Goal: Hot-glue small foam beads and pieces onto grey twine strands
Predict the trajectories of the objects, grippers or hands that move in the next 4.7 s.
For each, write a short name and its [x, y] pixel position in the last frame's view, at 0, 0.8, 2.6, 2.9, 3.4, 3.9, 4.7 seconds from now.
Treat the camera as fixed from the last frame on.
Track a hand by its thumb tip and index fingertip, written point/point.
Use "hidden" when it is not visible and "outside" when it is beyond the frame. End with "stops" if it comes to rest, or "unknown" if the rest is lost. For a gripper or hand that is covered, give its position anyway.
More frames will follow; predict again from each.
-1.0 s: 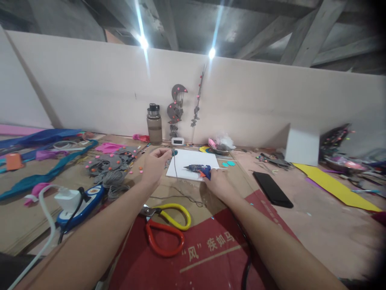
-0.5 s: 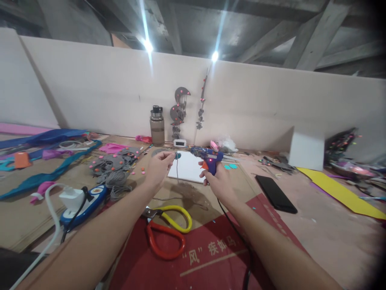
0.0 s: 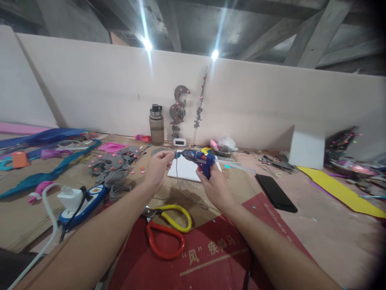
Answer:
blue hot glue gun: [201, 159] [201, 160] [207, 159] [202, 168] [200, 175] stops
grey twine strand with teal foam bead: [177, 155] [179, 157] [177, 156] [183, 159] [185, 164] [188, 165] [189, 167]
left hand: [176, 153]/[174, 156] [177, 154]/[175, 158] [176, 153]/[174, 157] [180, 158]/[180, 159] [183, 163]/[185, 164] [186, 162]/[186, 162] [189, 163]/[189, 165]
right hand: [200, 172]/[199, 165] [200, 172]/[199, 163] [201, 170]/[203, 166] [202, 174]/[206, 177] [191, 169]/[197, 164] [191, 164]/[192, 166] [193, 165]/[191, 172]

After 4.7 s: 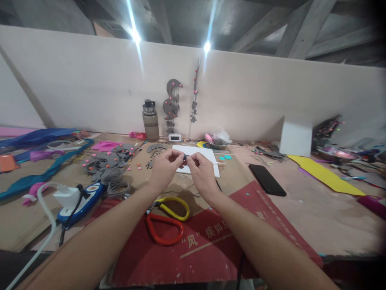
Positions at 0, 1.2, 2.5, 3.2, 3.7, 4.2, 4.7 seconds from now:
blue hot glue gun: [195, 165] [195, 165] [195, 165] [197, 167] [204, 141] [201, 153] [197, 157]
grey twine strand with teal foam bead: [185, 160] [189, 161] [170, 149] [167, 148] [168, 150] [170, 152] [174, 153]
left hand: [185, 155]/[185, 158] [189, 158]/[189, 159] [168, 147]/[167, 148] [166, 147]/[165, 149] [166, 149]/[164, 151] [169, 152]/[167, 154] [172, 153]/[169, 156]
right hand: [188, 157]/[187, 164] [192, 157]/[192, 160] [175, 176]/[175, 182] [204, 172]/[205, 170] [202, 153]/[201, 146] [197, 164]/[195, 162] [194, 167]/[194, 163]

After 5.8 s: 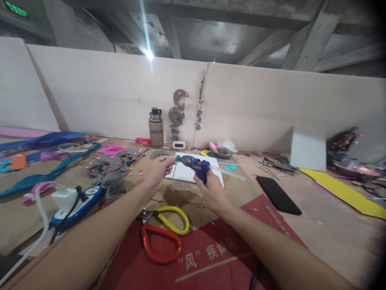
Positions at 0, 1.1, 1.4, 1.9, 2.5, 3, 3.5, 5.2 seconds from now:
blue hot glue gun: [198, 165] [201, 163] [201, 163] [203, 162] [204, 162] [203, 172] [211, 171] [211, 171]
grey twine strand with teal foam bead: [178, 160] [178, 160] [179, 160] [178, 160] [176, 159] [185, 164] [190, 166] [189, 172]
left hand: [177, 159]/[175, 163] [176, 158]/[174, 162] [176, 158]/[174, 162] [177, 158]/[174, 161] [175, 157]/[173, 160] [184, 163]/[184, 164] [188, 165]/[188, 165] [190, 169]/[189, 171]
right hand: [196, 176]/[195, 170] [197, 174]/[197, 171] [197, 174]/[198, 173] [197, 173]/[199, 172] [200, 171]/[202, 168] [205, 174]/[212, 175] [191, 171]/[194, 164] [194, 174]/[193, 174]

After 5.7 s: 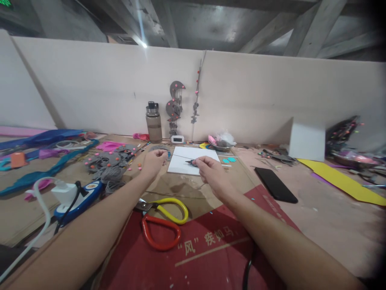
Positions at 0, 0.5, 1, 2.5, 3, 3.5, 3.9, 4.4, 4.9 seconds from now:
blue hot glue gun: [192, 163] [192, 163] [192, 163] [203, 165] [209, 154] [224, 144] [240, 144] [219, 142] [199, 153]
grey twine strand with teal foam bead: [168, 155] [155, 143] [147, 141] [173, 153] [174, 155] [151, 142] [161, 146] [174, 151] [174, 150]
right hand: [197, 160]/[194, 164] [234, 136]/[229, 141] [303, 117]/[295, 124] [205, 169]/[211, 168] [213, 166]/[214, 162] [219, 156]/[220, 152] [227, 152]/[234, 151] [212, 157]/[214, 147] [198, 164]/[197, 163]

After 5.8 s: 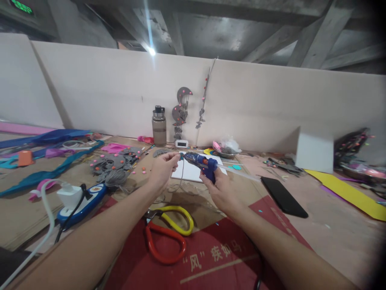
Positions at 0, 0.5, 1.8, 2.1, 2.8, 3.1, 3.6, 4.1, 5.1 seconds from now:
blue hot glue gun: [204, 163] [204, 163] [205, 164] [212, 158] [212, 166] [211, 169] stops
grey twine strand with teal foam bead: [182, 156] [182, 157] [180, 157] [179, 158] [190, 165] [192, 167] [195, 172] [195, 173] [196, 180]
left hand: [182, 155]/[180, 157] [182, 155]/[181, 157] [181, 154]/[180, 157] [180, 155]/[178, 158] [190, 163]/[189, 165] [193, 166]/[192, 167] [196, 172]/[196, 174] [194, 173]/[195, 176] [197, 178]/[196, 180]

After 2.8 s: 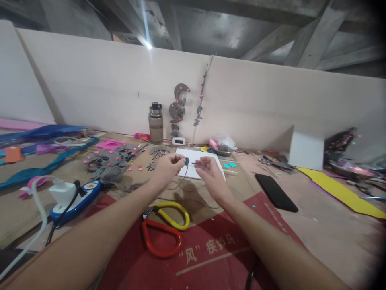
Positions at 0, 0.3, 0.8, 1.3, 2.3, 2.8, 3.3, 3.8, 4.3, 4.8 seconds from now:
grey twine strand with teal foam bead: [186, 162] [189, 164] [192, 169] [192, 170] [192, 176] [190, 178] [190, 175] [190, 172] [191, 173] [195, 174]
left hand: [186, 160]/[186, 162] [189, 163]/[188, 164] [192, 169]/[192, 171] [191, 170]/[192, 172] [193, 174]/[193, 177] [189, 178]/[189, 180] [188, 173]/[189, 175] [189, 170]/[189, 172] [191, 171]/[190, 173] [196, 173]/[194, 173]
right hand: [198, 169]/[202, 162] [192, 170]/[194, 168] [198, 167]/[196, 168] [196, 167]/[195, 169] [195, 171]/[195, 173] [194, 175]/[193, 176] [197, 173]/[196, 175] stops

